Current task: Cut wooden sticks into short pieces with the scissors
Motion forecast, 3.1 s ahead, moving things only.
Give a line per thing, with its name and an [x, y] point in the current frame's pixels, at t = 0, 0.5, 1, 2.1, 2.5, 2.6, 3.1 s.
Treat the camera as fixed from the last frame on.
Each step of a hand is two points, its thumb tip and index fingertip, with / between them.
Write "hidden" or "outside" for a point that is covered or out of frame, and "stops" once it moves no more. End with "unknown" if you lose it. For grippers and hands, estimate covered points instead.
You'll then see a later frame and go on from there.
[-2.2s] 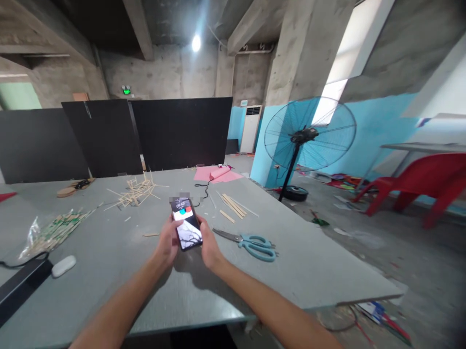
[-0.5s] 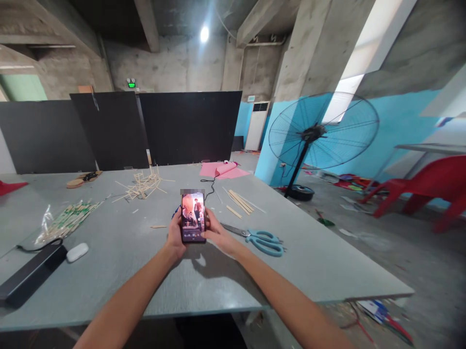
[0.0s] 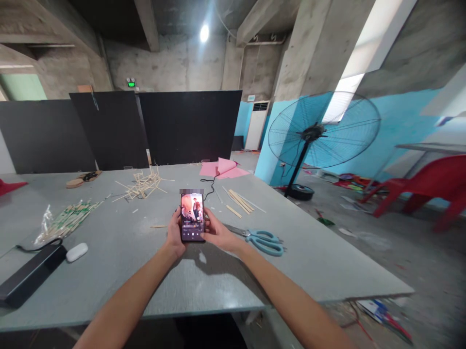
black smartphone: [192, 216] [194, 217] [203, 225] [194, 216] [195, 217] [195, 217] [194, 231]
left hand: [183, 208]/[198, 212] [185, 209]/[197, 210] [195, 214]/[210, 221] [185, 209]/[197, 211] [186, 208]/[201, 210] [186, 209]/[202, 210] [185, 218]/[203, 222]
right hand: [200, 237]/[196, 208] [206, 234]/[197, 208] [211, 206]/[208, 215] [202, 226]/[197, 207] [200, 229]/[197, 207] [198, 230]/[197, 207] [207, 214]/[196, 216]

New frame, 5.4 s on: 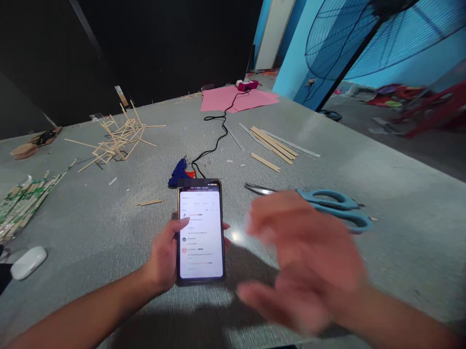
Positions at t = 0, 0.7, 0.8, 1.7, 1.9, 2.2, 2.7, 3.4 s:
left hand: [190, 217]/[222, 224] [186, 210]/[207, 214] [185, 210]/[207, 213] [191, 224]/[207, 222] [187, 220]/[193, 225] [187, 220]/[196, 219] [190, 222]/[203, 223] [189, 223]/[193, 219]
right hand: [222, 274]/[226, 206] [216, 221]/[207, 178] [216, 223]/[206, 180] [226, 220]/[204, 187] [221, 226]/[203, 188] [205, 244]/[196, 195] [227, 220]/[201, 191] [229, 221]/[199, 191]

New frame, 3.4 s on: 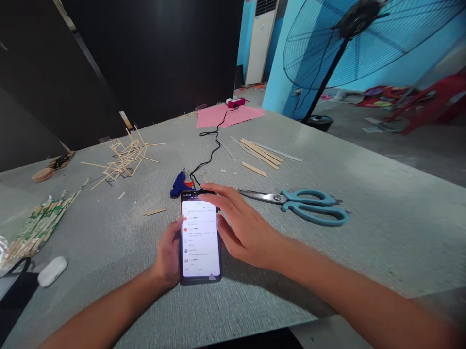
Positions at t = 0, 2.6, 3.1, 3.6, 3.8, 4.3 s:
black smartphone: [199, 237] [206, 252] stops
right hand: [221, 221]/[195, 197] [214, 209]/[212, 215] [218, 207]/[209, 214] [216, 209]/[215, 222] [213, 211]/[209, 220] [214, 212]/[209, 218]

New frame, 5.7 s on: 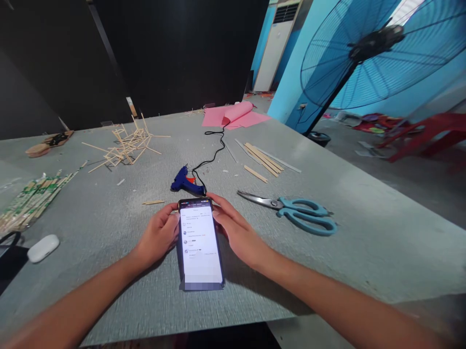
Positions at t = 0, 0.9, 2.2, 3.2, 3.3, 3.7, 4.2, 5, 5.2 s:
right hand: [209, 210]/[204, 196] [212, 212]/[205, 193] [212, 213]/[205, 194] [206, 219]/[204, 193] [206, 219]/[204, 193] [205, 222]/[204, 191] [193, 260]/[205, 190] [209, 223]/[208, 191] [213, 214]/[206, 189]

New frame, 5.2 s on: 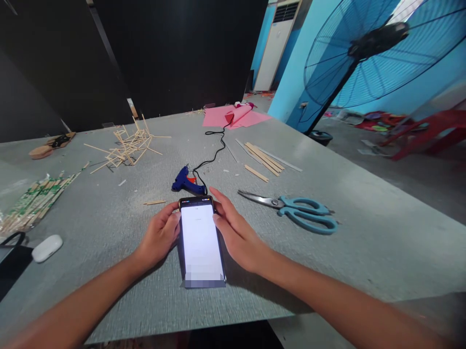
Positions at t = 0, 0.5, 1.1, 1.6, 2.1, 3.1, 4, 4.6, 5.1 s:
left hand: [186, 212]/[192, 207] [185, 211]/[193, 207] [186, 211]/[191, 206] [187, 222]/[190, 205] [189, 222]/[190, 205] [192, 222]/[191, 205] [189, 219]/[191, 203] [190, 216]/[191, 204] [188, 213]/[191, 204]

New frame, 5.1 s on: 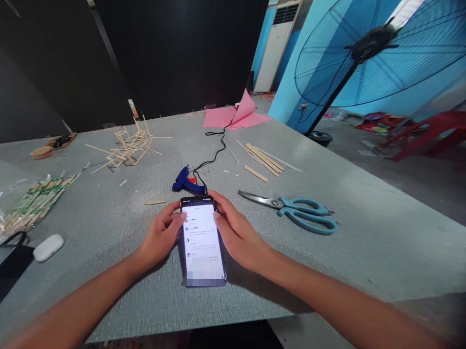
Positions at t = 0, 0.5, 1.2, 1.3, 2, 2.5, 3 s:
left hand: [188, 213]/[192, 204] [190, 217]/[191, 206] [187, 212]/[191, 204] [188, 214]/[192, 205] [189, 220]/[192, 205] [184, 229]/[190, 206] [184, 228]/[189, 206]

